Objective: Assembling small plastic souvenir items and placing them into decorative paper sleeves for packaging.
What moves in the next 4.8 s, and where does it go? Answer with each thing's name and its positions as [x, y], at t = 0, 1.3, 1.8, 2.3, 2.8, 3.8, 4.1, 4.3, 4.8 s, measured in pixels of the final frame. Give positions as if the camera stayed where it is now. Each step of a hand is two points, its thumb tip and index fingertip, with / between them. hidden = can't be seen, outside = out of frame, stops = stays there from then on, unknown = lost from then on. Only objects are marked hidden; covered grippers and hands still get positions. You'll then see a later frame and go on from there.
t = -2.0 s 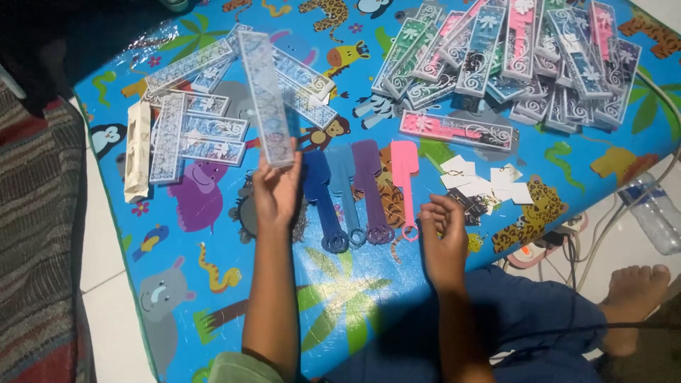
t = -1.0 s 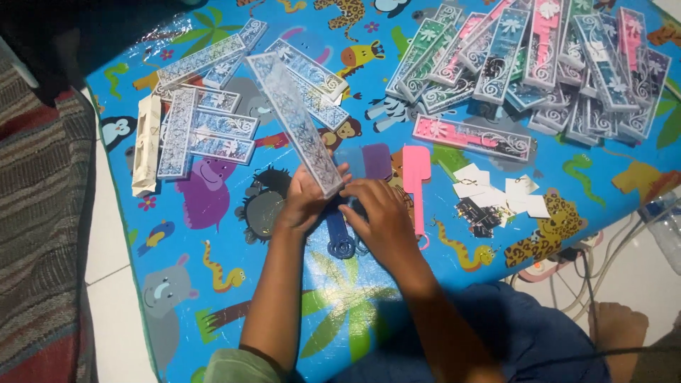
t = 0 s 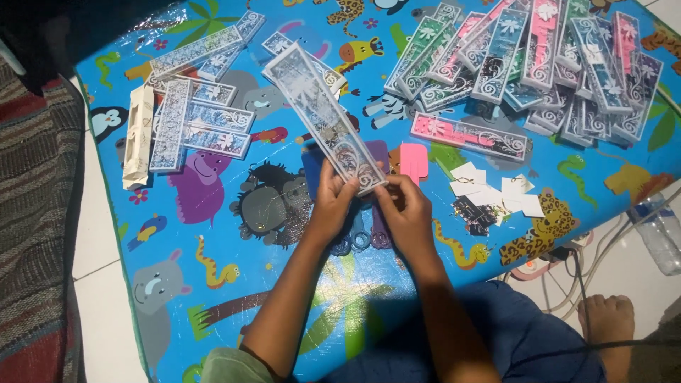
clear patterned packaging box: [325, 119] [323, 121] [330, 119] [342, 121] [321, 143] [316, 182] [315, 180] [313, 177] [309, 170]
left hand: [358, 175]/[343, 145] [362, 174]/[340, 147] [364, 176]/[348, 148] [370, 184]/[353, 159] [377, 194]/[361, 149] [381, 189]/[351, 163] [380, 187]/[350, 161] [380, 184]/[349, 158] [380, 181]/[350, 157]
right hand: [377, 186]/[378, 185] [388, 188]/[385, 176] [389, 186]/[390, 176] [397, 185]/[385, 200] [395, 188]/[381, 196] [395, 187]/[399, 188] [394, 187]/[398, 186] [391, 187]/[394, 186] [394, 187]/[389, 185]

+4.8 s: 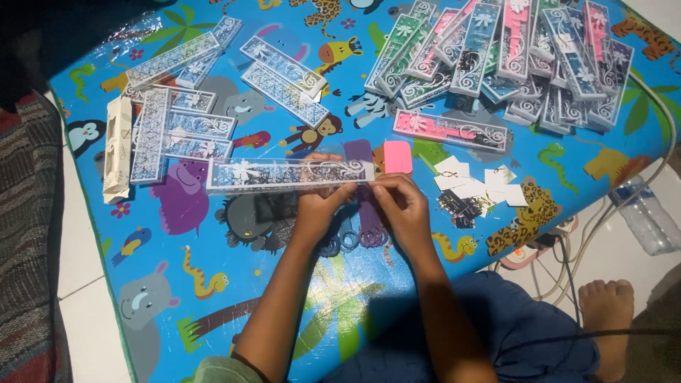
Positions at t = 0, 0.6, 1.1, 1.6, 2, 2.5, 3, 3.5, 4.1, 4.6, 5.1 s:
clear patterned packaging box: [289, 176] [295, 177] [297, 178] [299, 177] [298, 175] [298, 174] [309, 176] [318, 177] [309, 171] stops
left hand: [361, 183]/[330, 160] [353, 195]/[330, 159] [361, 190]/[335, 158] [362, 192]/[337, 159] [360, 192]/[335, 157] [362, 195]/[337, 159] [369, 211]/[350, 168] [372, 220]/[357, 177] [361, 207]/[348, 169] stops
right hand: [376, 187]/[371, 186] [372, 192]/[373, 189] [372, 191]/[377, 184] [371, 190]/[369, 190] [384, 191]/[368, 188] [384, 183]/[371, 169] [377, 188]/[371, 177] [371, 191]/[380, 188] stops

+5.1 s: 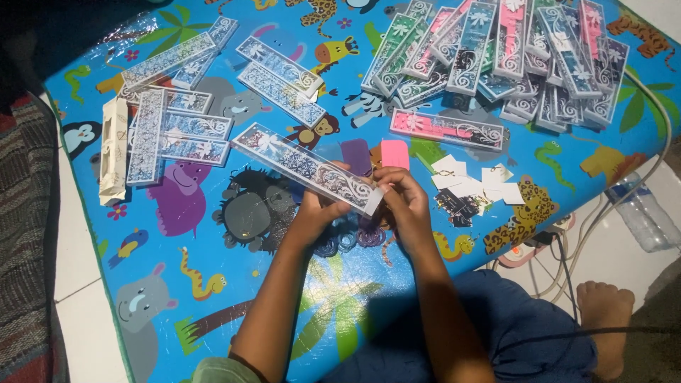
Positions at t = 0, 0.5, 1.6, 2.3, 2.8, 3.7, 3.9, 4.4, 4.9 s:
clear patterned packaging box: [306, 169] [305, 171] [252, 173] [261, 180] [255, 172] [254, 172] [256, 173] [254, 173] [240, 176]
pink plastic tag with ring strap: [395, 156] [395, 156] [395, 156] [371, 171] [356, 144] [350, 162] [370, 154] [375, 156] [368, 156]
left hand: [357, 204]/[345, 165] [358, 204]/[347, 164] [299, 167]/[295, 160] [311, 164]/[317, 172] [301, 166]/[303, 172] [287, 162]/[299, 165] [295, 164]/[304, 169] [289, 162]/[291, 164] [259, 160]/[285, 162]
right hand: [381, 187]/[376, 187] [386, 187]/[376, 185] [392, 191]/[405, 196] [390, 200]/[400, 207] [395, 175]/[401, 178] [415, 175]/[411, 170] [446, 174]/[441, 164] [451, 174]/[444, 163] [443, 173]/[439, 165]

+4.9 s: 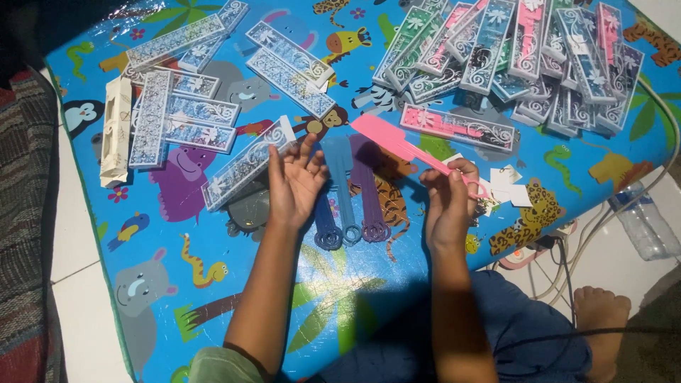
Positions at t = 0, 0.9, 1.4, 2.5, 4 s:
pink plastic tag with ring strap: [412, 152] [357, 164] [368, 159] [376, 171] [353, 173]
left hand: [267, 148]/[294, 152] [355, 179]/[347, 140] [354, 179]/[369, 159] [357, 189]/[376, 170] [352, 176]/[354, 169]
right hand: [457, 172]/[452, 163] [360, 233]/[352, 215] [432, 171]/[433, 162] [428, 170]/[425, 165] [408, 180]/[404, 180]

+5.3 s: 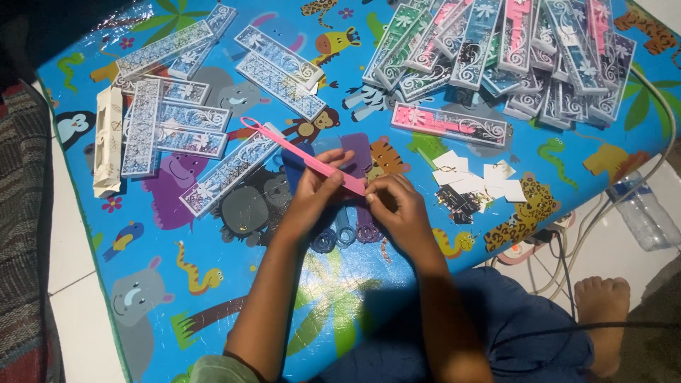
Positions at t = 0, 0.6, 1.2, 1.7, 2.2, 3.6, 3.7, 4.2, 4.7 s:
left hand: [339, 174]/[341, 152] [352, 186]/[336, 138] [344, 178]/[324, 152] [337, 178]/[326, 156] [340, 181]/[323, 162] [334, 167]/[325, 159] [327, 164]/[327, 154] [328, 167]/[321, 162] [333, 171]/[314, 158]
right hand: [369, 195]/[365, 194] [379, 184]/[377, 183] [381, 187]/[374, 186] [379, 183]/[375, 183] [386, 181]/[380, 180] [382, 185]/[373, 180] [380, 183]/[373, 180] [384, 181]/[379, 181] [389, 180]/[380, 179]

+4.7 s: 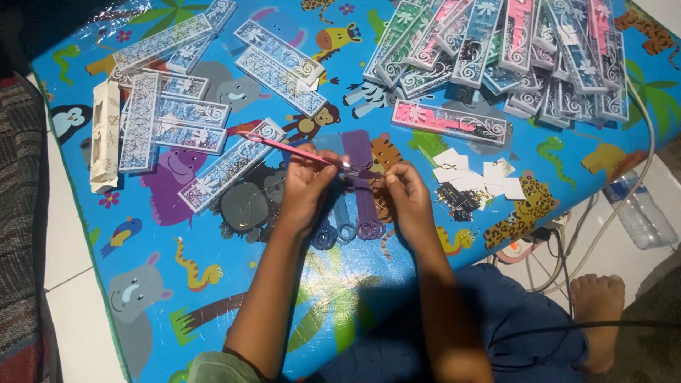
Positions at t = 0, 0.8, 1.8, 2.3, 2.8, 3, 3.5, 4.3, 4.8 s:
pink plastic tag with ring strap: [317, 159] [320, 161] [322, 159] [335, 172] [321, 164] [321, 168] [336, 172] [328, 170] [330, 175]
left hand: [334, 168]/[315, 154] [340, 173]/[323, 162] [317, 155]/[321, 153] [334, 168]/[330, 155] [328, 169]/[316, 165] [331, 174]/[318, 173] [348, 184]/[332, 177] [322, 163]/[337, 160] [341, 178]/[329, 165]
right hand: [389, 177]/[381, 176] [391, 176]/[386, 174] [388, 178]/[383, 176] [404, 173]/[398, 173] [391, 178]/[384, 177] [393, 176]/[386, 175] [406, 173]/[401, 172] stops

